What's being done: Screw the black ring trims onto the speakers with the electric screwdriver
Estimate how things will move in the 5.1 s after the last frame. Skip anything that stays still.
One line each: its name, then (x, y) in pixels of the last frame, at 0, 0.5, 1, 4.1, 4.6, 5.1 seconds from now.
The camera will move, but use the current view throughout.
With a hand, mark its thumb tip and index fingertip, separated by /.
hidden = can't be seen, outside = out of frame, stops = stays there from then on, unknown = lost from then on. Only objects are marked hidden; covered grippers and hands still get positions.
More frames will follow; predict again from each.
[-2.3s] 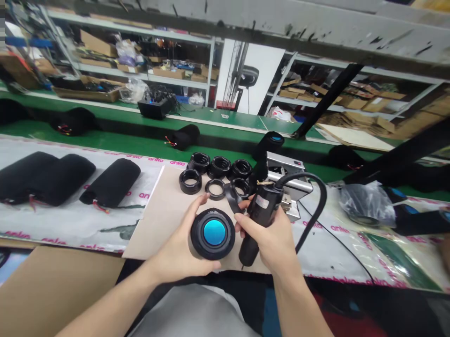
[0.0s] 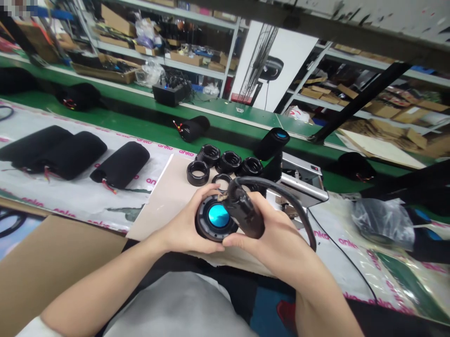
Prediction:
black electric screwdriver: (245, 212) (336, 231) outside hidden hidden hidden
black speaker with blue end: (217, 219) (218, 220) (258, 230) (262, 226) stops
black ring trim: (217, 217) (218, 218) (258, 229) (262, 225) stops
left hand: (226, 253)/(219, 185) (229, 246)/(220, 195) (268, 253)/(259, 206) (276, 254)/(265, 204) stops
right hand: (225, 236)/(233, 209) (304, 214)/(307, 202) unknown

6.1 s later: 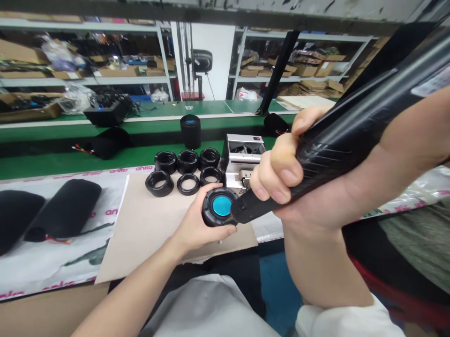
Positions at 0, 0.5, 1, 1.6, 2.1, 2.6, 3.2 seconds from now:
black electric screwdriver: (345, 136) (357, 124) (369, 112) (283, 139) (270, 124) (238, 84) (203, 83)

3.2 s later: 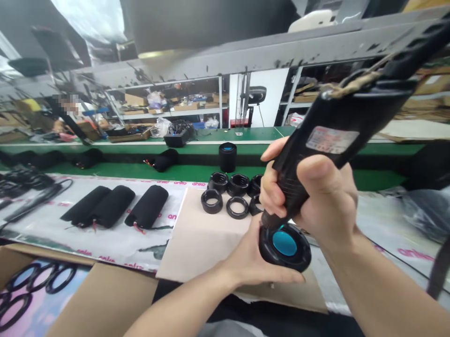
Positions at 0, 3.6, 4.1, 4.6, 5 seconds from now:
black electric screwdriver: (320, 150) (252, 205) (234, 205) (284, 258) (312, 272)
black ring trim: hidden (236, 208) (251, 230) (267, 254) (268, 266)
left hand: (311, 288)/(280, 215) (236, 276)/(218, 228) unknown
right hand: (296, 150)/(268, 160) (247, 219)/(247, 204) (244, 220)/(236, 205) (281, 272)/(271, 249) (308, 293)/(300, 263)

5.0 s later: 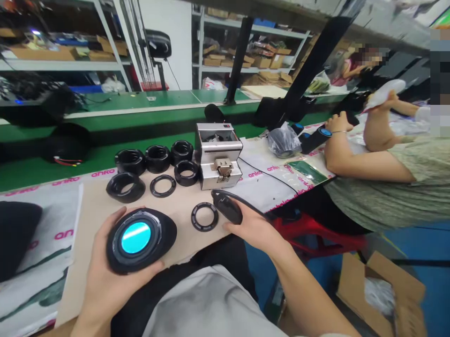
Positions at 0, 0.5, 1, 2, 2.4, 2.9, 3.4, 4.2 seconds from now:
black electric screwdriver: (229, 207) (211, 210) (209, 214) (216, 211) (212, 208) (214, 203) (169, 207) (170, 203)
black speaker with blue end: (141, 240) (137, 241) (142, 239) (143, 233) (142, 234) (146, 233) (147, 230) (149, 229)
black ring trim: (205, 216) (205, 216) (205, 216) (205, 216) (205, 216) (201, 210) (153, 225) (157, 224)
left hand: (160, 249)/(124, 208) (160, 254)/(120, 207) (159, 272)/(131, 202) (164, 248)/(138, 205) (166, 249)/(138, 206) (168, 249)/(140, 205) (172, 250)/(123, 190) (173, 255)/(131, 193)
right hand: (228, 222)/(221, 205) (215, 227)/(205, 199) (214, 227)/(203, 203) (218, 229)/(206, 201) (210, 231)/(203, 197) (202, 223)/(203, 194) (157, 250)/(144, 198) (156, 250)/(149, 205)

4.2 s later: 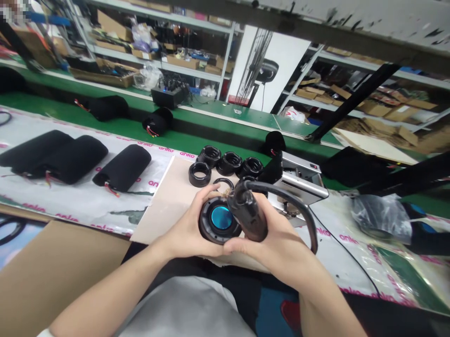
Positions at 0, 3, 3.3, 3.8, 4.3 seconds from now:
black electric screwdriver: (248, 213) (381, 133) outside (366, 185) outside
black speaker with blue end: (219, 221) (264, 220) stops
black ring trim: (219, 219) (266, 218) stops
left hand: (230, 256)/(218, 185) (274, 242)/(267, 198) (274, 245)/(266, 198) stops
right hand: (222, 243)/(228, 203) (396, 112)/(316, 144) outside/(428, 169) (403, 168)/(342, 180) unknown

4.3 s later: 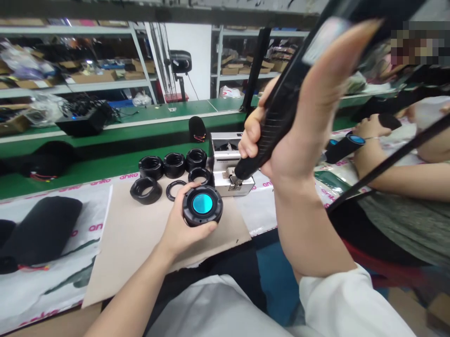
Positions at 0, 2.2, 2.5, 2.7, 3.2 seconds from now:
black electric screwdriver: (292, 94) hidden hidden hidden (285, 159)
black speaker with blue end: (202, 207) (209, 229) (206, 220) (202, 210) (201, 203)
black ring trim: (202, 205) hidden (208, 209) (202, 204) (199, 187)
left hand: (219, 221)/(198, 185) (218, 218)/(206, 192) (218, 222)/(202, 189) (216, 233)/(199, 183) (198, 207)/(195, 172)

